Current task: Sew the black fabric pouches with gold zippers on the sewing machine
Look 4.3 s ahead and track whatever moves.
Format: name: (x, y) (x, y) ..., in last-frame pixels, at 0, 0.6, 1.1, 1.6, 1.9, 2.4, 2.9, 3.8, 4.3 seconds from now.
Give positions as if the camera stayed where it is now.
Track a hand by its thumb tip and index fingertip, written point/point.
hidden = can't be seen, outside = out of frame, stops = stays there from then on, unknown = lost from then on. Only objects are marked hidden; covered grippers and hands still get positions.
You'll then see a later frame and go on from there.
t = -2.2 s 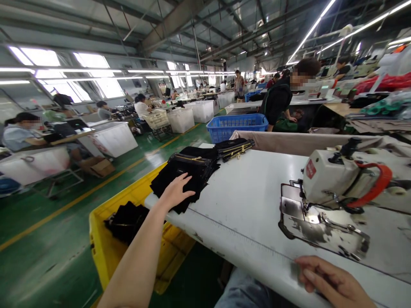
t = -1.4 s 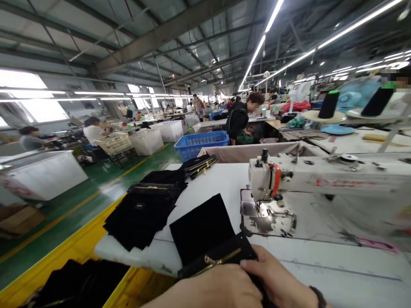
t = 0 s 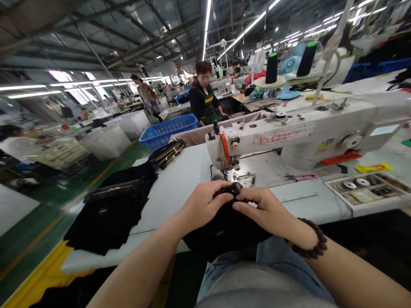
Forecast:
black fabric pouch with gold zipper: (223, 224) (220, 230) (211, 217) (215, 221) (216, 218) (219, 222) (221, 225) (202, 219) (203, 214)
left hand: (232, 194)/(237, 190) (227, 206)/(228, 201) (218, 183)/(209, 188) (211, 183)/(212, 182) (211, 185)/(210, 184) (217, 191)/(218, 191) (222, 191)/(222, 191) (212, 193)/(216, 193) (216, 189)/(220, 191)
right hand: (232, 203)/(236, 211) (229, 204)/(236, 215) (237, 204)/(250, 213) (242, 199)/(259, 216) (240, 202)/(259, 218) (237, 208)/(240, 207) (226, 196)/(233, 201) (228, 207)/(217, 209) (227, 201)/(219, 204)

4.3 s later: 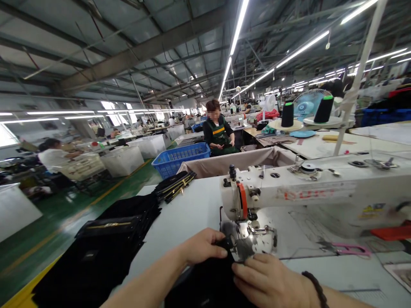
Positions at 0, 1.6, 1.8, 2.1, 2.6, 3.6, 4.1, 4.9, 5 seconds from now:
black fabric pouch with gold zipper: (209, 287) (213, 280) (216, 257) (217, 254) (223, 254) (218, 259) (214, 273) (215, 276) (215, 277)
left hand: (232, 259)/(234, 256) (223, 234)/(224, 230) (228, 221)/(230, 216) (228, 219)/(230, 217) (235, 221)/(237, 220) (230, 224)/(234, 220) (226, 231)/(226, 233) (227, 233)/(226, 234) (227, 234)/(227, 235)

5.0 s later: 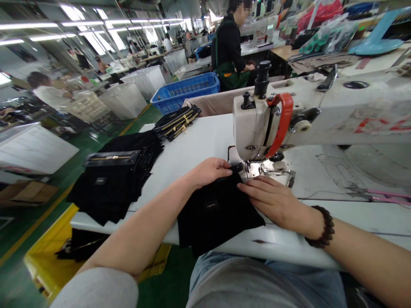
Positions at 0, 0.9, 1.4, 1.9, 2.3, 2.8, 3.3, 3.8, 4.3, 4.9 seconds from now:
black fabric pouch with gold zipper: (216, 209) (218, 208) (219, 207) (219, 197) (224, 184) (224, 189) (224, 190) (225, 189) (224, 186) (223, 181)
left hand: (234, 174)/(233, 174) (233, 174)/(234, 174) (236, 173)/(237, 173) (232, 164)/(234, 162) (243, 157)/(247, 157) (245, 160)/(247, 161) (244, 159)/(246, 160) (244, 159)/(246, 159) (243, 157)/(246, 157) (241, 154)/(245, 154)
right hand: (253, 199)/(247, 201) (254, 202)/(246, 201) (254, 192)/(250, 198) (251, 186)/(248, 190) (254, 186)/(251, 189) (255, 188)/(251, 191) (254, 188)/(252, 190) (253, 188)/(252, 191) (253, 186)/(252, 188) (253, 182)/(250, 185)

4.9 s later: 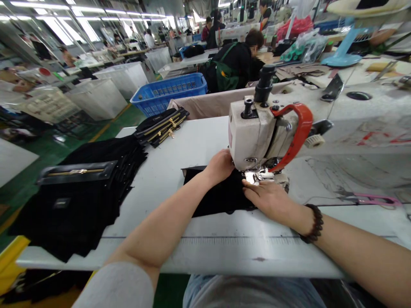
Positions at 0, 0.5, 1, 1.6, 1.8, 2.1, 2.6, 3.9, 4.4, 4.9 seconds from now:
black fabric pouch with gold zipper: (217, 192) (213, 185) (213, 186) (216, 185) (216, 186) (217, 186) (213, 183) (215, 187) stops
left hand: (234, 161)/(239, 161) (239, 203)/(246, 197) (232, 186)/(240, 184) (233, 184)/(237, 179) (236, 191)/(242, 188) (239, 197)/(242, 188) (218, 203)/(223, 200) (250, 208)/(253, 206) (248, 209)/(251, 206) (247, 211)/(251, 207)
right hand: (250, 192)/(246, 195) (273, 207)/(263, 195) (276, 195)/(271, 188) (255, 203)/(249, 198) (253, 206)/(249, 206) (254, 203)/(253, 203) (256, 208)/(256, 210) (255, 221)/(252, 214) (256, 223)/(255, 214) (263, 229)/(277, 228)

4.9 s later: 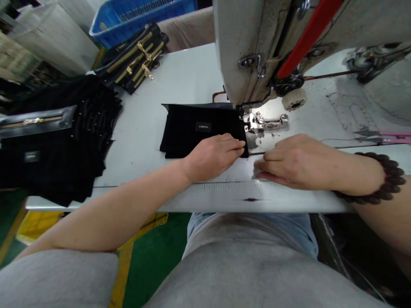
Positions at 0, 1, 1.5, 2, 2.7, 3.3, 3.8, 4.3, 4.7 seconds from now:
black fabric pouch with gold zipper: (204, 131) (202, 120) (200, 108) (199, 106) (195, 105) (228, 174) (220, 160) (217, 174) (222, 170)
left hand: (240, 156)/(245, 153) (231, 147)/(241, 142) (231, 130)/(238, 129) (231, 124)/(237, 123) (228, 117)/(235, 118) (231, 155)/(233, 139) (243, 210)/(249, 183) (220, 180)/(234, 159) (237, 213)/(252, 200)
right hand: (256, 173)/(271, 172) (248, 157)/(243, 143) (247, 142)/(241, 132) (247, 144)/(241, 133) (246, 143)/(240, 132) (251, 145)/(243, 132) (275, 174)/(264, 167) (257, 223)/(245, 215) (263, 226)/(254, 224)

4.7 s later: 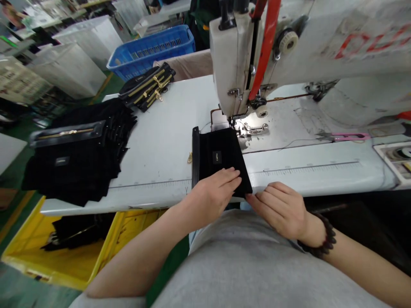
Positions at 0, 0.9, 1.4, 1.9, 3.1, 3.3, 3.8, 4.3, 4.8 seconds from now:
black fabric pouch with gold zipper: (220, 163) (220, 163) (217, 161) (215, 146) (209, 117) (208, 114) (207, 113) (203, 152) (204, 151)
left hand: (233, 192)/(244, 183) (235, 195)/(241, 182) (233, 196)/(240, 185) (229, 175)/(236, 167) (223, 139)/(228, 132) (222, 136)/(226, 130) (223, 133)/(227, 127) (233, 156)/(228, 145) (233, 170)/(231, 148)
right hand: (253, 203)/(246, 201) (257, 197)/(254, 194) (252, 197)/(245, 197) (246, 179)/(240, 178) (243, 147)/(232, 139) (242, 147)/(233, 140) (243, 145)/(233, 139) (241, 144)/(235, 141) (245, 144)/(235, 144)

